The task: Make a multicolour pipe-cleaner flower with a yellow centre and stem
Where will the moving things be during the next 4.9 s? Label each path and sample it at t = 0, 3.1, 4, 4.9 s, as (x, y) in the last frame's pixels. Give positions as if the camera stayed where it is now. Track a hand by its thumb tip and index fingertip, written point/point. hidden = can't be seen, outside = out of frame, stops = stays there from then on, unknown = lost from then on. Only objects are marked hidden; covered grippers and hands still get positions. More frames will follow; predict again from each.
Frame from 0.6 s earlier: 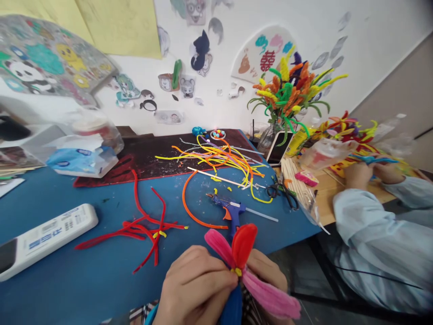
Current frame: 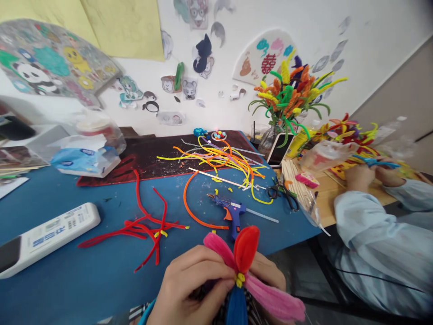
multicolour pipe-cleaner flower: (240, 279) (247, 244) (234, 258) (236, 254)
left hand: (230, 274)/(240, 280) (180, 251)/(179, 256) (190, 266)/(199, 270) (165, 254)/(170, 275)
right hand: (243, 278)/(232, 272) (239, 254)/(237, 271) (237, 259)/(228, 266) (238, 254)/(228, 254)

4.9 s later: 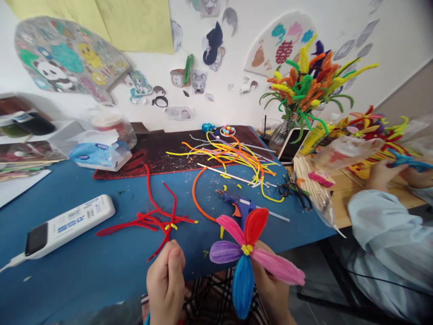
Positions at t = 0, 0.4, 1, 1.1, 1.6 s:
multicolour pipe-cleaner flower: (247, 250) (239, 252) (243, 256) stops
left hand: (177, 246)/(181, 266) (196, 256)/(196, 253) (242, 291)/(242, 267) (240, 289)/(241, 265) (236, 285)/(243, 265)
right hand: (249, 251)/(238, 250) (243, 256)/(235, 252) (245, 262)/(239, 256) (244, 262)/(238, 256) (246, 265)/(243, 260)

